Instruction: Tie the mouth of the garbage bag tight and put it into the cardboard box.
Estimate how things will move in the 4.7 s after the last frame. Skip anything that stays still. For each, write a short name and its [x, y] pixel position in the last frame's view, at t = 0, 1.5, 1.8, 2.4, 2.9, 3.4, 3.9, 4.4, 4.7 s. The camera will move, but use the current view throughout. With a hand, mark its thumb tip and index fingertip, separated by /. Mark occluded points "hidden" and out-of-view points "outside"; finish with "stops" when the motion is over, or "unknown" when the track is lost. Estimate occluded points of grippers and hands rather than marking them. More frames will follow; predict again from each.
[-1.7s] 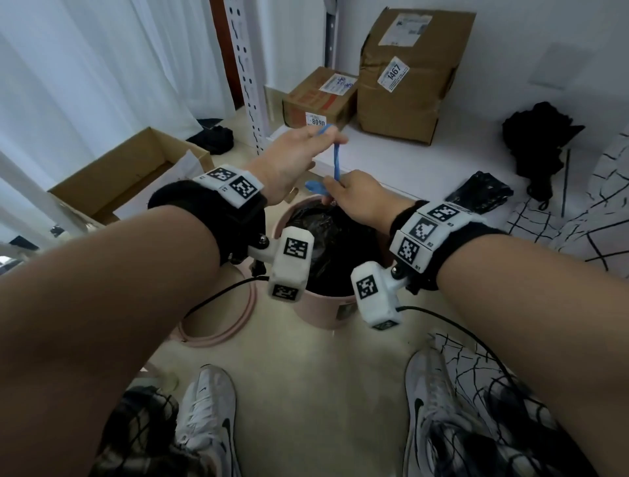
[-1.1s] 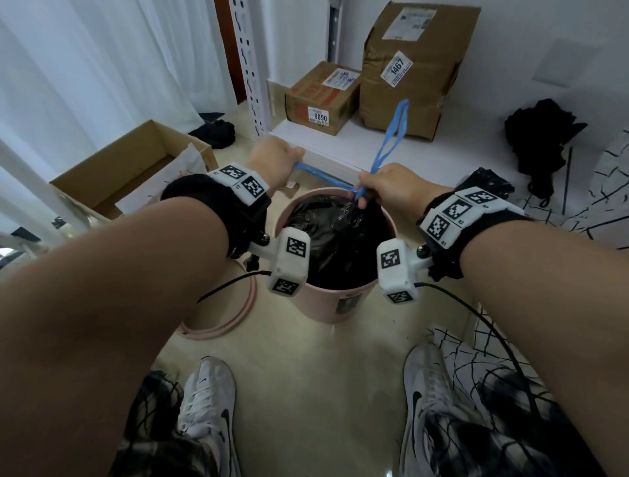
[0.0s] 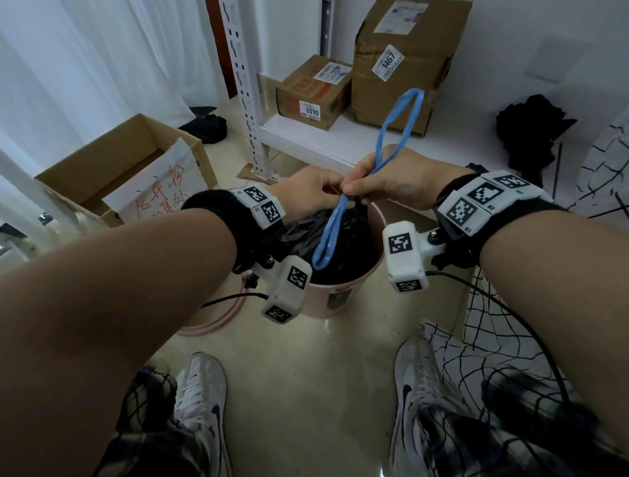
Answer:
full black garbage bag with blue drawstring: [332, 244] [331, 239] [327, 242] [324, 230] [317, 210] [315, 199] [327, 182] [254, 182] [154, 114]
pink plastic trash can: [329, 270] [329, 270] [329, 270] [329, 270] [310, 241] [321, 256] [319, 264] stops
left hand: [352, 203]/[351, 200] [357, 186]/[350, 185] [364, 191]/[341, 203] [314, 180]/[316, 190] [318, 152]/[313, 167] [298, 120]/[296, 135] [342, 58]/[342, 68] [251, 66]/outside [111, 25]/outside
right hand: [344, 192]/[343, 190] [372, 159]/[366, 172] [363, 139]/[356, 150] [354, 256]/[356, 231] [349, 219]/[346, 202] [369, 226]/[369, 208] [307, 130]/[320, 109] outside/[248, 21] outside

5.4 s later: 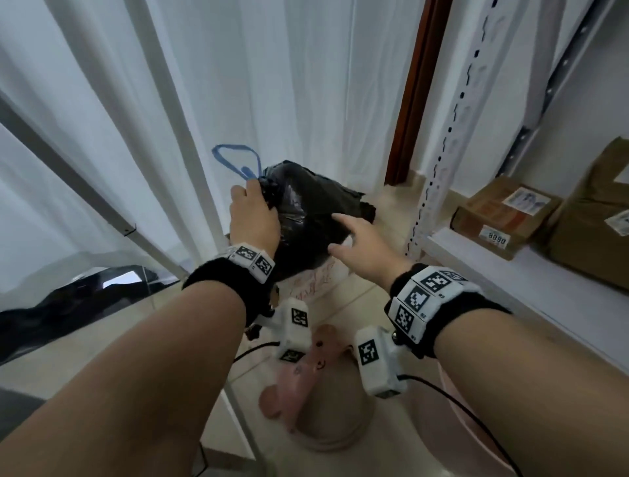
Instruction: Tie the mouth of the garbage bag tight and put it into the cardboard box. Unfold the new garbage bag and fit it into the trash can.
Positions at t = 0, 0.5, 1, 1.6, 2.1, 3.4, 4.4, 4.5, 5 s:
full black garbage bag with blue drawstring: [307, 214] [293, 233] [279, 242] stops
left hand: [269, 203]/[257, 183] [281, 240]/[265, 236] [316, 252]/[304, 257] [394, 240]/[382, 235] [574, 324]/[560, 307] [627, 341]/[601, 296] [564, 307]/[559, 301] [527, 267]/[527, 279] outside/[598, 253]
right hand: [327, 244]/[330, 214] [333, 279]/[333, 252] [343, 275]/[341, 250] [449, 274]/[442, 240] outside outside outside outside [626, 327]/[614, 285]

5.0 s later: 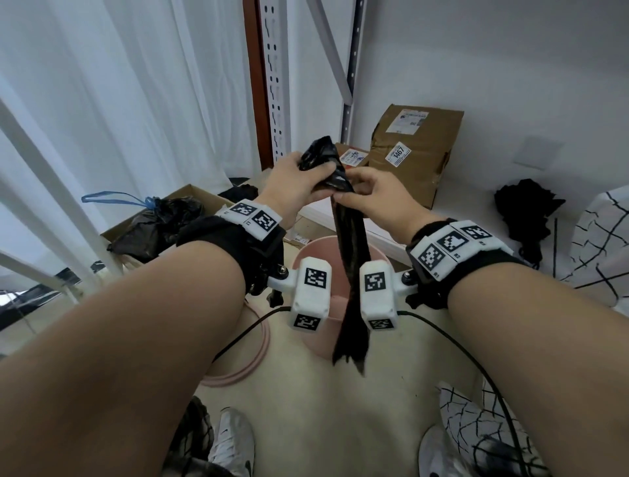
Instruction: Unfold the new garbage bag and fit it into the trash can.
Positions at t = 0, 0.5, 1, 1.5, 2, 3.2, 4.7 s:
new black garbage bag: [350, 241] [341, 247] [345, 228] [343, 237] [343, 229] [334, 209] [337, 271]
left hand: [332, 164]/[325, 162] [338, 171]/[338, 184] [317, 155]/[311, 160] [335, 171]/[333, 177] [314, 150]/[311, 177] [264, 155]/[275, 160] [352, 182]/[331, 165]
right hand: [335, 195]/[335, 177] [340, 167]/[329, 181] [368, 157]/[356, 165] [354, 163]/[340, 160] [388, 160]/[372, 171] [392, 168]/[382, 154] [351, 180]/[349, 187]

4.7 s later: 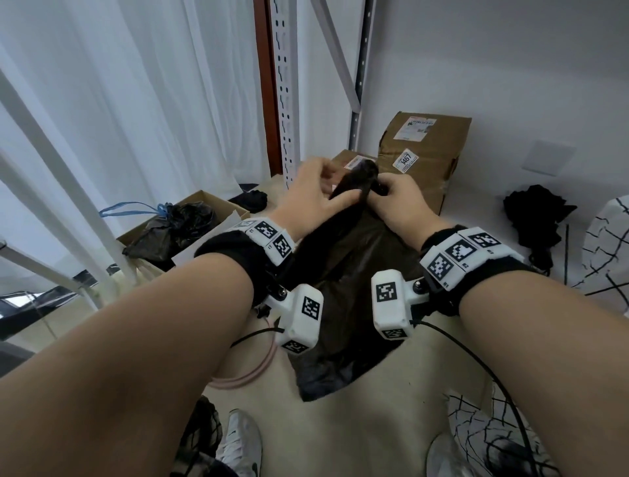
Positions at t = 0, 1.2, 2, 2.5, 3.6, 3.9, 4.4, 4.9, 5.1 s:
new black garbage bag: [344, 275] [342, 256] [341, 275] [342, 271] [347, 244] [349, 245] [355, 242] [362, 238] [357, 232]
left hand: [359, 188]/[339, 172] [290, 158]/[292, 160] [345, 191]/[339, 190] [291, 218]/[288, 218] [346, 197]/[341, 183] [318, 217]/[309, 214] [308, 230]/[307, 223] [317, 154]/[322, 163] [287, 157]/[294, 162]
right hand: [358, 187]/[356, 194] [385, 184]/[385, 189] [332, 219]/[340, 154] [415, 200]/[423, 173] [366, 146]/[353, 141] [402, 178]/[420, 133] [385, 168]/[375, 167] [323, 207]/[333, 186] [354, 203]/[351, 204]

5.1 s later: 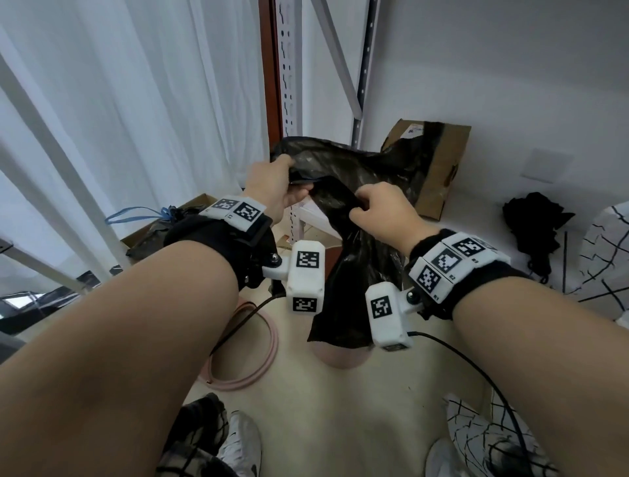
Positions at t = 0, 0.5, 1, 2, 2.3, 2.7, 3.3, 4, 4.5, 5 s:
new black garbage bag: [359, 236] [357, 229] [349, 247] [347, 255] [347, 253] [345, 230] [339, 256] [338, 265] [339, 262] [333, 262]
left hand: [291, 163]/[298, 167] [328, 167]/[315, 173] [345, 192]/[344, 201] [337, 196]/[342, 200] [347, 175]/[335, 173] [258, 240]/[252, 237] [324, 208]/[309, 184] [313, 187]/[314, 186] [271, 184]/[267, 186] [284, 189]/[287, 194]
right hand: [356, 208]/[353, 209] [366, 194]/[370, 206] [338, 203]/[348, 208] [351, 194]/[341, 189] [346, 185]/[342, 175] [467, 164]/[457, 161] [384, 170]/[386, 170] [348, 184]/[337, 177] [422, 218]/[419, 225] [390, 174]/[385, 183]

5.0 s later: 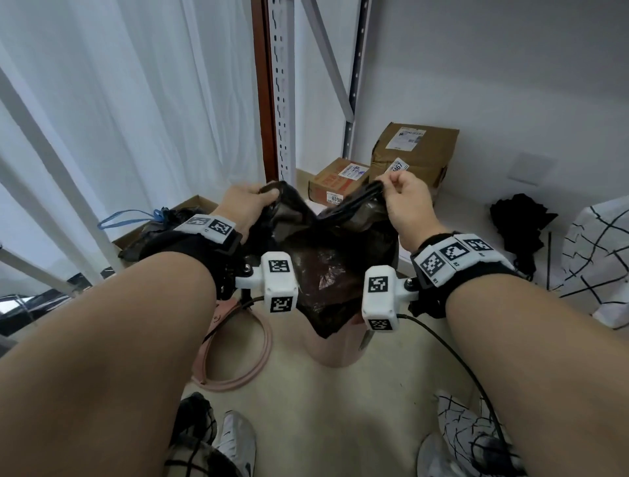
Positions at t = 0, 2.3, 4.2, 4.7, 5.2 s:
new black garbage bag: [326, 261] [345, 252] [321, 252] [333, 270] [339, 237]
left hand: [278, 190]/[280, 195] [276, 199]/[278, 212] [266, 233]/[267, 225] unknown
right hand: [381, 176]/[375, 184] [401, 217]/[423, 214] [360, 216]/[356, 216] [394, 227]/[390, 223] [414, 219]/[409, 211]

